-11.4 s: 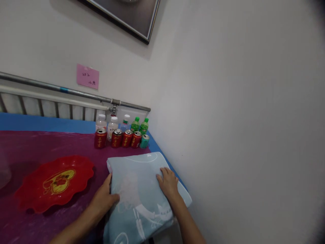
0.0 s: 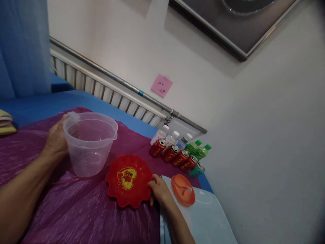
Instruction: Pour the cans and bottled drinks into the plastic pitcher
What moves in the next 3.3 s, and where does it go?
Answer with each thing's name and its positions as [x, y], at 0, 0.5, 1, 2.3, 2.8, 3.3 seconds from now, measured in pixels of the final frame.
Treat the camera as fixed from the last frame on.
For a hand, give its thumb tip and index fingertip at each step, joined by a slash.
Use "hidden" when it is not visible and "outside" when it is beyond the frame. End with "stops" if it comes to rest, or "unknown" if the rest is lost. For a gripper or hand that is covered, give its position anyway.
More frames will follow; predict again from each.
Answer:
clear plastic pitcher: hidden hidden [104, 172] [110, 162] [108, 155] [107, 151]
red scalloped plastic plate: [129, 180] [152, 156] [158, 130] [128, 112] [114, 119] [118, 113]
right hand: [148, 183]/[146, 179] [170, 164]/[169, 161] [181, 138]/[178, 134] [171, 137]/[180, 113] [154, 137]/[150, 121] [148, 130]/[147, 117]

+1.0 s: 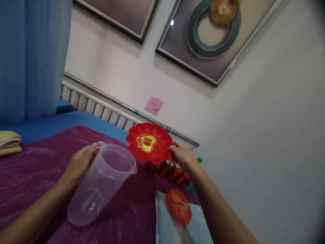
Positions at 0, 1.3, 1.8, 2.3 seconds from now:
clear plastic pitcher: [102, 183] [107, 173] [106, 168] [105, 164]
red scalloped plastic plate: [149, 143] [125, 130] [115, 135] [117, 130]
left hand: [100, 143]/[103, 148] [100, 137]/[103, 142] [98, 139]/[97, 145] [94, 136]/[97, 139]
right hand: [169, 150]/[166, 146] [156, 147]/[157, 130] [144, 149]/[141, 135] [141, 143]/[139, 133]

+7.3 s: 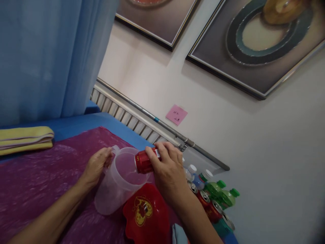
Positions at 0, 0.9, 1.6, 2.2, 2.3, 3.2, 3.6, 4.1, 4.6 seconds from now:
red drink can: [148, 161] [143, 161] [142, 161] [141, 162] [141, 162] [140, 163] [140, 163] [149, 158] [150, 159]
right hand: [152, 158]/[147, 148] [146, 160]/[142, 150] [145, 160]/[141, 151] [145, 159]/[140, 151] [145, 159]/[140, 151] [142, 159]/[140, 151] [143, 159]/[139, 151] [158, 158]/[152, 144] [157, 159]/[151, 146]

